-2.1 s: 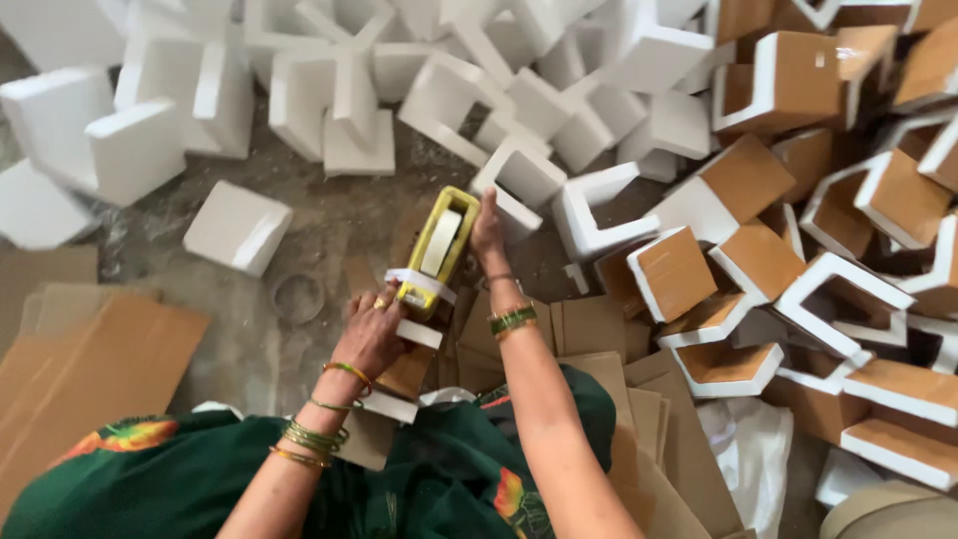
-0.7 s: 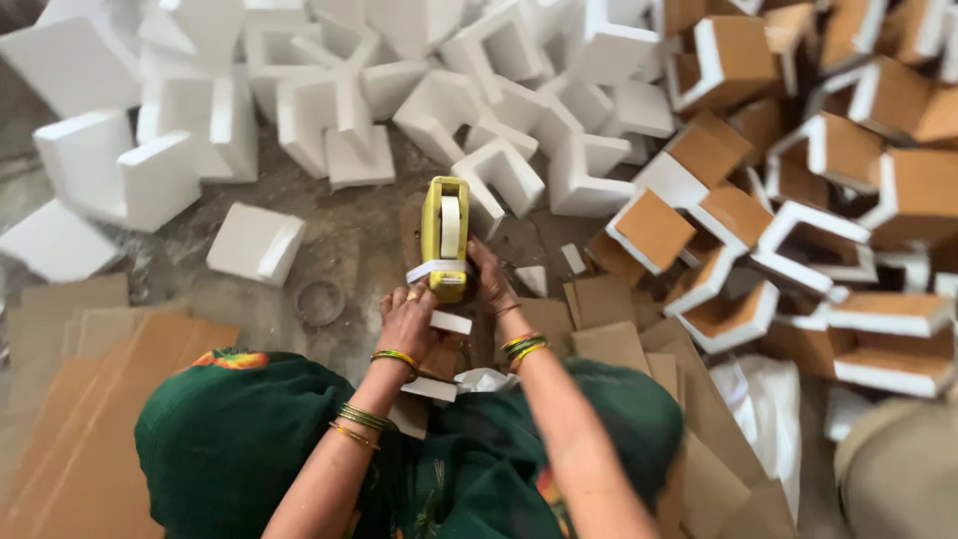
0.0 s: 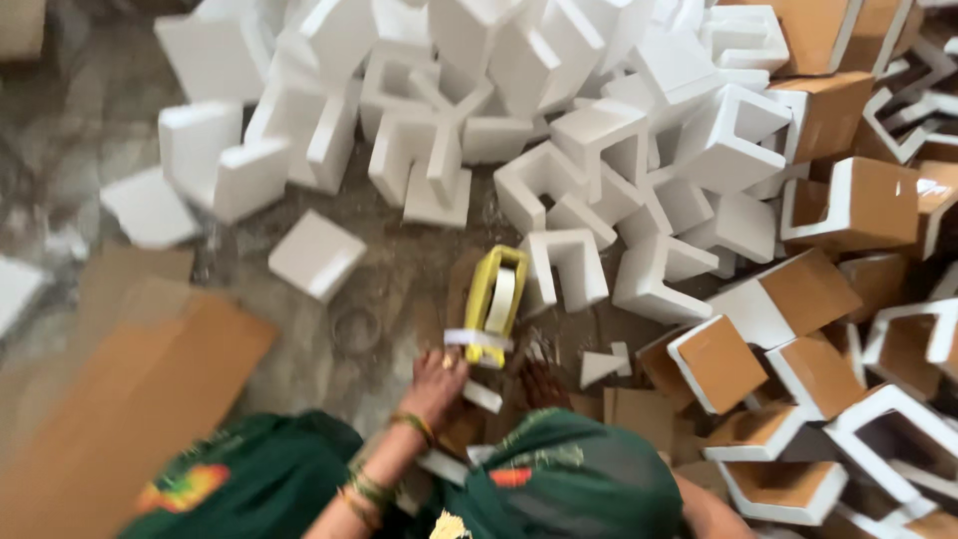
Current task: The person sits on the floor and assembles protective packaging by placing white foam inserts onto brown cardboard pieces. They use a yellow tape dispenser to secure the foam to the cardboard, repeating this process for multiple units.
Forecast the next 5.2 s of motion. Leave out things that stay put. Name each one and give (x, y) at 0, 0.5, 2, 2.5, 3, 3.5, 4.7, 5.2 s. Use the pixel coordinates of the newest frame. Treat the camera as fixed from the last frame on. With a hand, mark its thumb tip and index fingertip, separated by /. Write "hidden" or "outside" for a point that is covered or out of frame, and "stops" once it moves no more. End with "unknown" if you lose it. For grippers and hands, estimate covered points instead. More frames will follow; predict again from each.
yellow tape dispenser: (494, 304) (494, 304) (494, 304) (494, 304) (494, 304) (494, 304) (428, 232) (433, 222)
cardboard-covered foam channel: (458, 431) (443, 333) (438, 353) (433, 349) (433, 354) (439, 362) (433, 349) (438, 347)
left hand: (451, 388)/(463, 364) (454, 308)/(449, 276) (429, 327)/(426, 293) (411, 324)/(415, 289) (413, 327)/(412, 302) (416, 331)/(418, 304) (426, 324)/(413, 296) (428, 316)/(415, 290)
right hand: (542, 394)/(544, 367) (516, 239)/(496, 247) (467, 322)/(452, 300) (450, 329)/(449, 298) (443, 324)/(457, 297) (454, 276)/(454, 274) (430, 290)/(454, 253) (439, 273)/(455, 237)

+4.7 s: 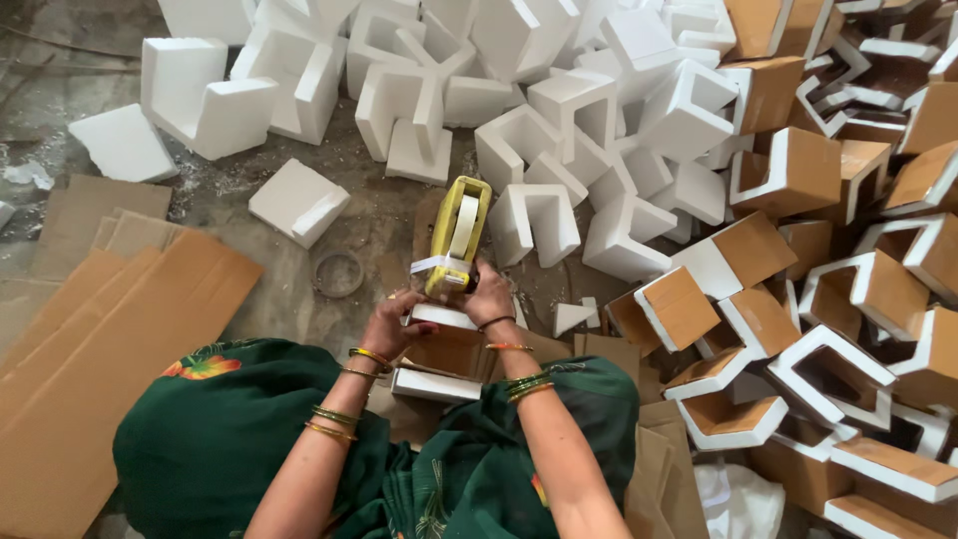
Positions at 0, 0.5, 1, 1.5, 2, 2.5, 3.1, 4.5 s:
yellow tape dispenser: (457, 237) (452, 231) (454, 224) (454, 224) (455, 232) (459, 214) stops
cardboard-covered foam channel: (440, 353) (443, 353) (448, 350) (446, 352) (446, 361) (450, 362) (462, 346) (437, 336)
left hand: (436, 328)/(426, 301) (437, 322)/(427, 296) (443, 321)/(437, 294) (436, 327)/(423, 293) (431, 337)/(426, 310) (432, 342)/(433, 327) (435, 346)/(424, 335) (430, 282)/(428, 266)
right hand: (442, 297)/(468, 264) (451, 283)/(470, 250) (448, 274)/(450, 281) (431, 293)/(442, 290) (448, 300)/(459, 292) (447, 273)/(460, 270) (474, 328)/(491, 304) (459, 308)/(447, 303)

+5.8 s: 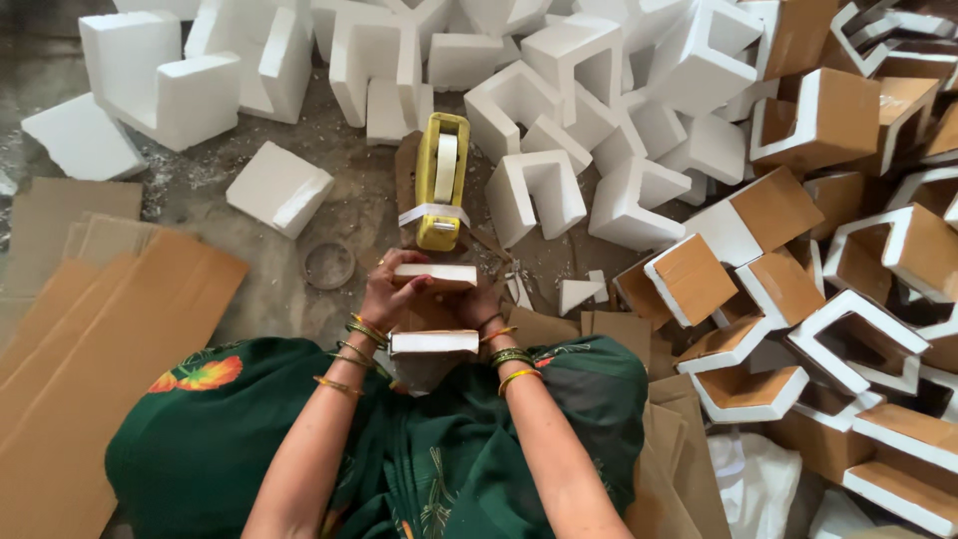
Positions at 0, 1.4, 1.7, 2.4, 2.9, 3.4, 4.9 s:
left hand: (428, 279)/(424, 260) (438, 288)/(438, 263) (436, 284)/(433, 261) (438, 293)/(428, 267) (438, 298)/(422, 265) (423, 308)/(418, 268) (426, 287)/(420, 259)
right hand: (438, 294)/(441, 282) (454, 230)/(454, 226) (452, 313)/(452, 306) (449, 252)/(451, 246) (460, 270)/(456, 254) (467, 299)/(457, 275) (435, 300)/(445, 301)

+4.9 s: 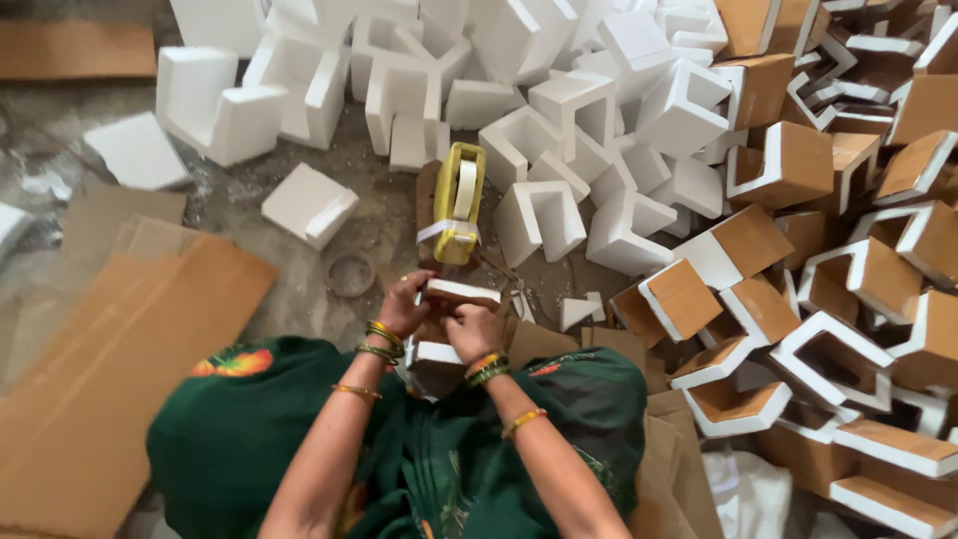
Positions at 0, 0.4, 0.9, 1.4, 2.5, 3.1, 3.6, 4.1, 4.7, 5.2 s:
cardboard-covered foam channel: (451, 322) (448, 327) (450, 332) (440, 339) (447, 307) (434, 308) (446, 306) (449, 310) (453, 354) (437, 356)
left hand: (438, 300)/(434, 274) (438, 298)/(429, 269) (432, 315)/(430, 287) (421, 358)/(411, 339) (430, 341)/(422, 338) (429, 336)/(429, 344) (431, 338)/(414, 338) (435, 345)/(420, 336) (432, 370)/(414, 361) (420, 386)/(402, 380)
right hand: (445, 312)/(454, 315) (446, 273)/(460, 271) (474, 264)/(478, 267) (476, 240)/(473, 228) (442, 359)/(443, 361) (445, 368)/(445, 360) (455, 355)/(487, 333) (459, 346)/(476, 342) (501, 290)/(493, 281) (433, 301)/(436, 309)

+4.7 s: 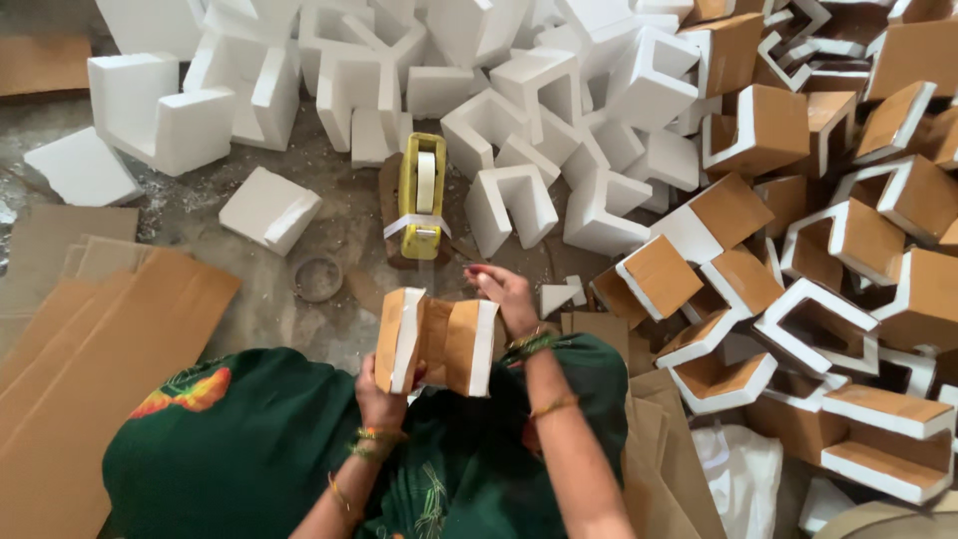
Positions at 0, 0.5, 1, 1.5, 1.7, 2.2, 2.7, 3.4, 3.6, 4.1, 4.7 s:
cardboard-covered foam channel: (436, 344) (421, 348) (449, 394) (481, 410) (444, 389) (734, 187) hidden hidden hidden hidden hidden
white U-shaped foam insert: (510, 207) (510, 207) (510, 207) (510, 207) (510, 207) (510, 207) (510, 207) (534, 253) (515, 319) (462, 308) (437, 303)
long brown cardboard strip: (105, 392) (105, 392) (105, 392) (105, 392) (105, 392) (105, 392) (90, 347) (305, 330) (398, 343) (415, 302) (445, 295)
left hand: (416, 363)/(397, 355) (406, 379)/(388, 374) (411, 386)/(426, 366) (452, 408)/(463, 404) (421, 379)/(421, 347) (267, 324)/(226, 262) (179, 300)/(129, 262) (259, 371)/(255, 357) (361, 380)/(352, 371) (338, 343)/(335, 341) (403, 367)/(399, 335)
right hand: (480, 275)/(472, 267) (413, 292)/(417, 300) (478, 356)/(468, 350) (466, 331)/(464, 326) (510, 323)/(486, 288) (668, 278)/(670, 269) (582, 257)/(578, 258) (569, 261)/(572, 256) (507, 309)/(524, 301) (425, 308)/(444, 281) (390, 314)/(405, 292)

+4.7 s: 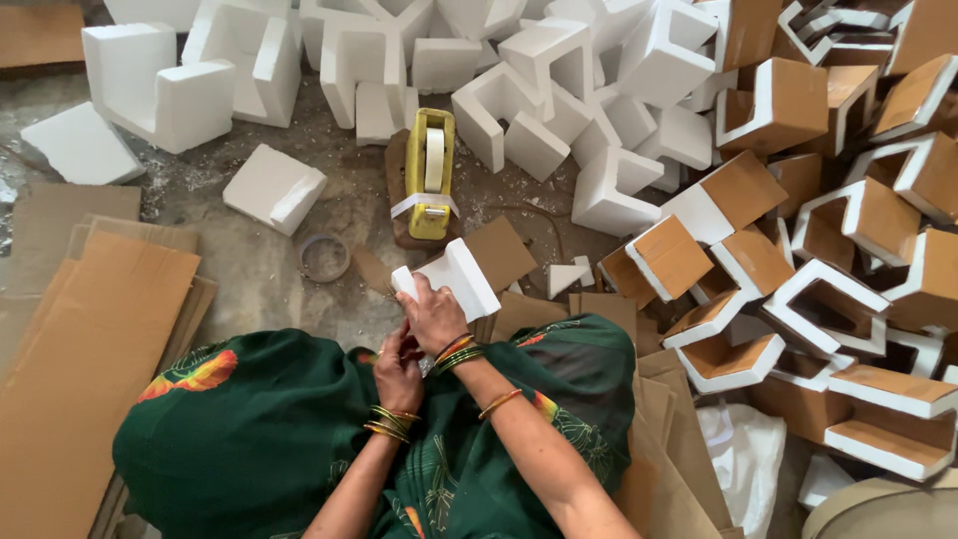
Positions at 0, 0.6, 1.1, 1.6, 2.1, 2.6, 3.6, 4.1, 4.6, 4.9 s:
white U-shaped foam insert: (448, 287) (443, 298) (470, 440) (442, 299) (430, 265) stops
long brown cardboard strip: (457, 280) (464, 286) (476, 354) (445, 273) (433, 235) hidden hidden hidden hidden hidden
creased tan cardboard piece: hidden hidden hidden hidden hidden hidden (580, 244) (551, 253) (586, 206) (535, 204)
left hand: (412, 351)/(408, 319) (398, 329)/(409, 322) (436, 292)/(454, 306) (415, 247)/(427, 256) (416, 238)/(408, 226) (439, 265)/(426, 234) (444, 260)/(433, 229) (442, 262)/(432, 232) (443, 262)/(432, 233) (438, 260)/(423, 228)
right hand: (400, 298)/(414, 275) (403, 335)/(412, 297) (467, 496)/(435, 470) (443, 351)/(417, 319) (412, 319)/(412, 294) (495, 302)/(512, 283) (631, 188)/(629, 168) (567, 247)/(580, 231) (598, 208)/(619, 215) (573, 231)/(592, 203)

